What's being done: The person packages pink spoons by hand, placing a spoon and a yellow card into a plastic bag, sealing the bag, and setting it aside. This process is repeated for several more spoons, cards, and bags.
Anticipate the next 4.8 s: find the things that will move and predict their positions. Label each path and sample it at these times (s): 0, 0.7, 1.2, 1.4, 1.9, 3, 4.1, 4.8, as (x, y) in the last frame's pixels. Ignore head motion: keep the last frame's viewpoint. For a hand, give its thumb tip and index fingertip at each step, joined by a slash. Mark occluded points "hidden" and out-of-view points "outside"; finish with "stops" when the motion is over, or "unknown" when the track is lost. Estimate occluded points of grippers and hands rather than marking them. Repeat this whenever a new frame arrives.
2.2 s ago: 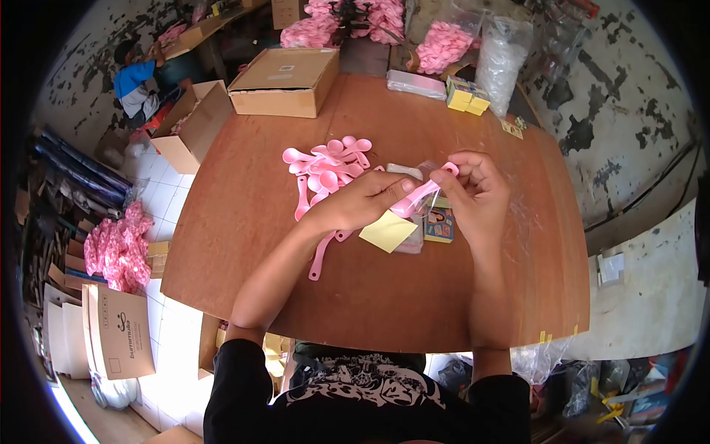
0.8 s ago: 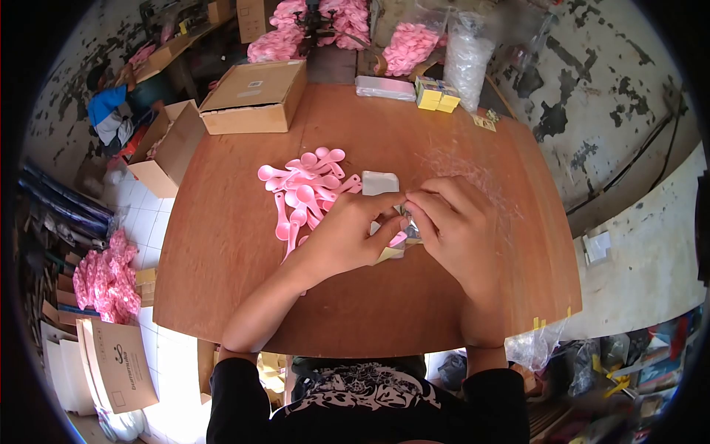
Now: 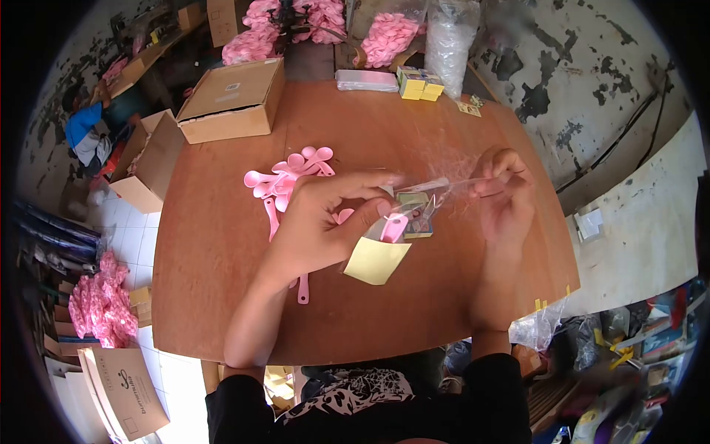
pink plastic spoon: (392, 231) (380, 214) (377, 217) (384, 207) (381, 194) (385, 193) hidden hidden
clear plastic bag: (387, 238) (378, 219) (374, 220) (379, 227) (380, 216) (381, 226) hidden hidden
yellow card: (376, 260) (370, 232) (384, 229) (377, 237) (379, 227) (380, 238) hidden hidden
left hand: (387, 210)/(399, 182) (374, 184)/(378, 157) (379, 227)/(374, 153) (388, 214)/(388, 166) (375, 182)/(372, 155) (348, 187)/(364, 176) (294, 396)/(293, 383) (360, 218)/(372, 203)
right hand: (504, 172)/(494, 172) (447, 191)/(438, 168) (386, 199)/(384, 193) (395, 188)/(393, 182) (399, 181)/(395, 173) (419, 189)/(410, 183) (386, 237)/(387, 227) (390, 224)/(387, 222)

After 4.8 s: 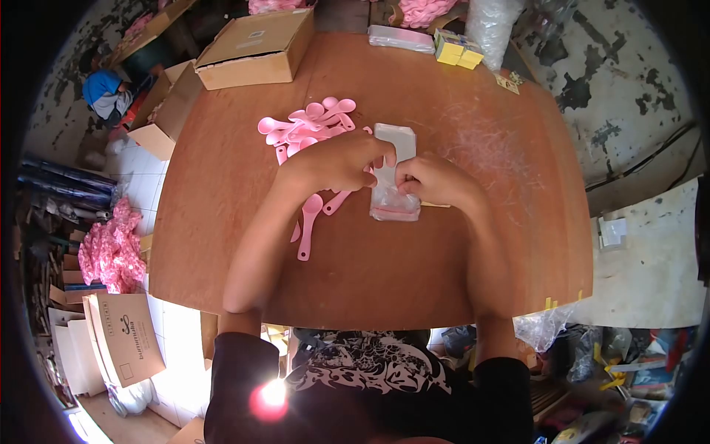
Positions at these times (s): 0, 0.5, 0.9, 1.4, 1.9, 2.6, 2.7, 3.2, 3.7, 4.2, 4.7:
pink plastic spoon: (308, 225) (308, 225) (308, 225) (308, 225) (308, 225) (308, 225) (308, 225) (308, 225) (308, 225) (300, 232) (355, 165)
clear plastic bag: (394, 174) (394, 185) (395, 184) (383, 121) (354, 99) (365, 134) (367, 141) (382, 159) (363, 174) (295, 115) (315, 117)
yellow card: hidden hidden (434, 189) (434, 189) (430, 184) (397, 123) (392, 126) (364, 171) (329, 212) (263, 161) (280, 161)
left hand: (374, 175)/(389, 160) (385, 183)/(380, 172) (367, 208)/(366, 191) (374, 126)/(371, 122) (346, 94)/(344, 76) (371, 139)/(376, 113) (377, 146)/(384, 120) (393, 141)/(402, 121) (406, 158)/(414, 125) (308, 107)/(306, 83) (326, 115)/(326, 94)
right hand: (407, 187)/(404, 184) (406, 180)/(402, 177) (419, 170)/(415, 170) (442, 182)/(440, 171) (461, 191)/(454, 182) (448, 114)/(445, 102) (446, 115)/(445, 105) (411, 152)/(406, 136) (390, 167)/(384, 149) (316, 214)/(307, 209) (361, 174)/(356, 118)

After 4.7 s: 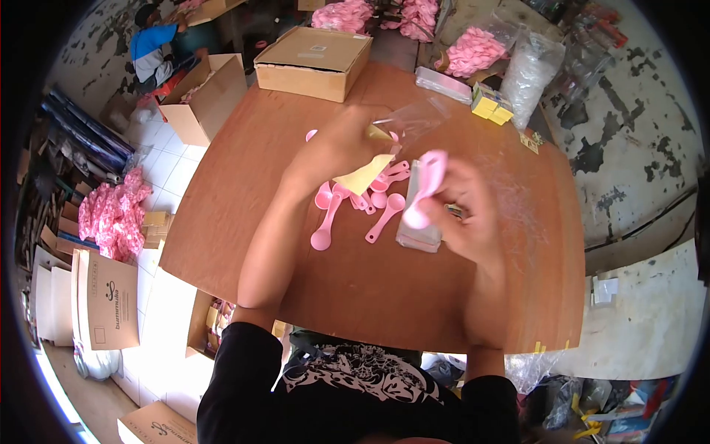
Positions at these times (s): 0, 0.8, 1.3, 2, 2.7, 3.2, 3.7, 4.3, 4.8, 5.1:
pink plastic spoon: (425, 191) (499, 165) (474, 179) (461, 194) (459, 201) (457, 207) (450, 192) (456, 179) (461, 180) (461, 184)
clear plastic bag: (388, 144) (439, 218) (450, 208) (461, 199) (448, 221) (457, 217) (451, 201) (449, 203) (449, 213) (449, 215)
yellow card: (364, 172) (441, 232) (450, 228) (473, 211) (453, 239) (470, 240) (457, 221) (461, 218) (467, 227) (465, 230)
left hand: (395, 145)/(396, 126) (468, 207)/(472, 187) (464, 174)/(465, 189) (469, 171)/(473, 166) (458, 201)/(472, 196) (469, 174)/(480, 164) (457, 161)/(466, 148) (456, 166)/(461, 159) (447, 162)/(458, 155) (432, 167)/(453, 166)
right hand: (424, 199)/(433, 155) (502, 159)/(532, 136) (484, 165)/(499, 147) (489, 177)/(490, 166) (485, 195)/(487, 193) (553, 202)/(548, 199) (472, 197)/(473, 178) (481, 178)/(479, 168) (495, 185)/(489, 178) (493, 192)/(486, 184)

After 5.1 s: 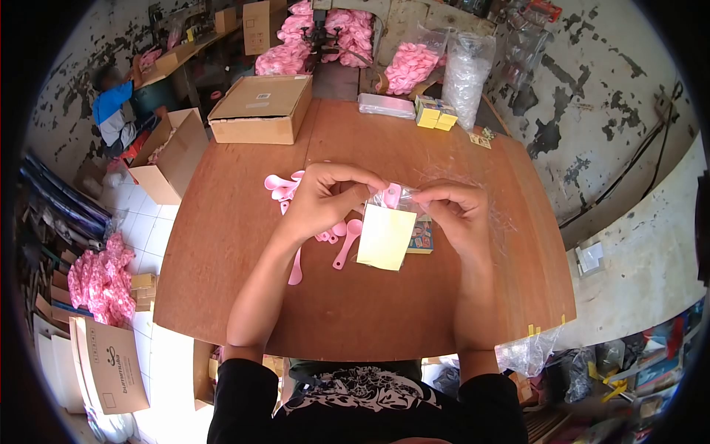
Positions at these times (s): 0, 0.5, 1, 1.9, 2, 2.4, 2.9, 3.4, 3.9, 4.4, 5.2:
clear plastic bag: hidden hidden (393, 227) (387, 226) (380, 206) (372, 171) (366, 192) (370, 194) (384, 210) (376, 227) (323, 177)
yellow card: (420, 235) (420, 235) (420, 235) (420, 235) (420, 235) (411, 230) (405, 182) (398, 182) (383, 204) (365, 229) (289, 219)
left hand: (364, 190)/(381, 184) (377, 204)/(381, 184) (259, 377)/(266, 366) (373, 231)/(377, 224) (375, 210)/(373, 208) (361, 169)/(357, 159) (368, 193)/(369, 175) (370, 202)/(378, 179) (382, 208)/(387, 188) (390, 204)/(398, 197) (322, 186)/(325, 168)
right hand: (424, 198)/(414, 193) (412, 206)/(413, 190) (401, 216)/(396, 211) (395, 230)/(392, 227) (408, 235)/(407, 229) (423, 247)/(420, 237) (447, 176)/(445, 172) (441, 174)/(439, 168) (414, 192)/(415, 186) (393, 222)/(386, 210) (357, 242)/(346, 235)

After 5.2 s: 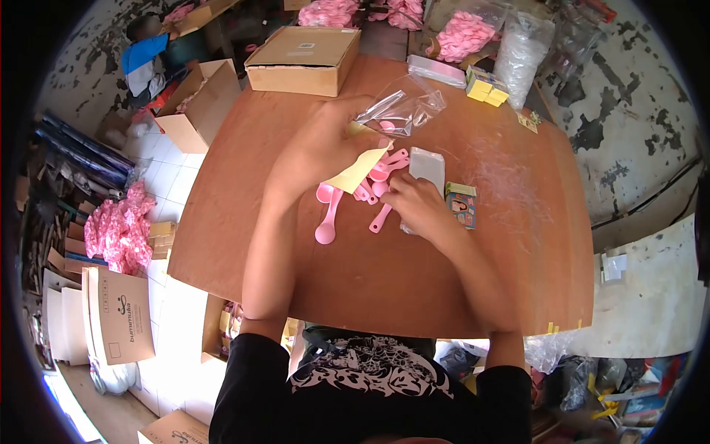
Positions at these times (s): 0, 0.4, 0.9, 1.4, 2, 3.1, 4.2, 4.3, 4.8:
pink plastic spoon: (384, 213) (405, 174) (522, 137) (470, 151) (460, 164) hidden (469, 159) (449, 181) (444, 162)
clear plastic bag: (386, 128) (382, 122) (430, 180) (449, 185) (453, 165) (443, 203) (473, 173) (454, 186) (449, 181)
yellow card: (357, 168) (354, 165) (404, 202) (431, 205) hidden (429, 223) (464, 192) (453, 202) (442, 202)
left hand: (379, 139)/(384, 119) (380, 134)/(383, 118) (437, 197)/(440, 178) (463, 180)/(466, 159) (457, 175)/(460, 132) (445, 191)/(459, 181) (460, 141)/(450, 96) (448, 133)/(431, 82) (451, 186)/(454, 163)
right hand: (400, 206)/(389, 197) (401, 184)/(392, 166) (521, 133)/(557, 117) (473, 142)/(495, 113) (473, 154)/(471, 142) (476, 173)/(476, 168) (488, 139)/(491, 131) (460, 161)/(462, 158) (476, 153)/(472, 144)

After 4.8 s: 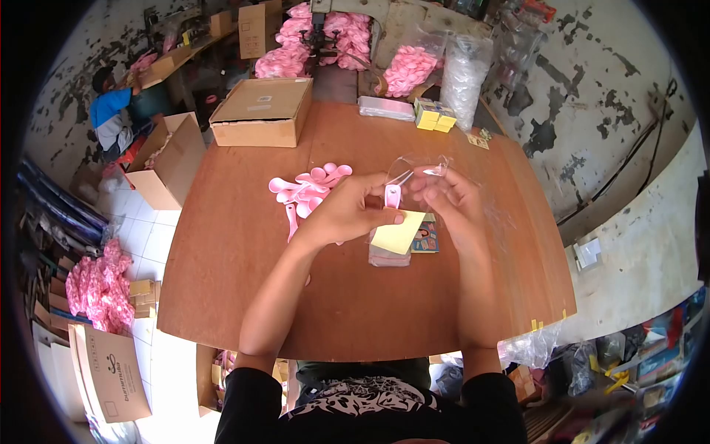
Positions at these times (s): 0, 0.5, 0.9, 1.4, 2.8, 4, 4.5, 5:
pink plastic spoon: (392, 199) (383, 183) (389, 183) (391, 188) (397, 198) (340, 287) hidden hidden
clear plastic bag: (401, 213) (390, 207) (398, 205) (396, 206) (407, 228) (353, 309) hidden hidden
yellow card: (397, 232) (389, 220) (396, 222) (394, 222) (407, 240) (354, 322) hidden hidden
left hand: (403, 218)/(403, 197) (387, 180)/(390, 179) (392, 180)/(395, 177) (395, 183)/(398, 179) (379, 184)/(397, 178) (357, 314)/(358, 279) (303, 389)/(302, 372) (366, 205)/(374, 195)
right hand: (420, 185)/(416, 178) (411, 187)/(409, 182) (417, 186)/(416, 180) (417, 184)/(417, 178) (439, 195)/(432, 190) (416, 238)/(413, 218) (394, 247)/(395, 243) (394, 245)/(392, 244)

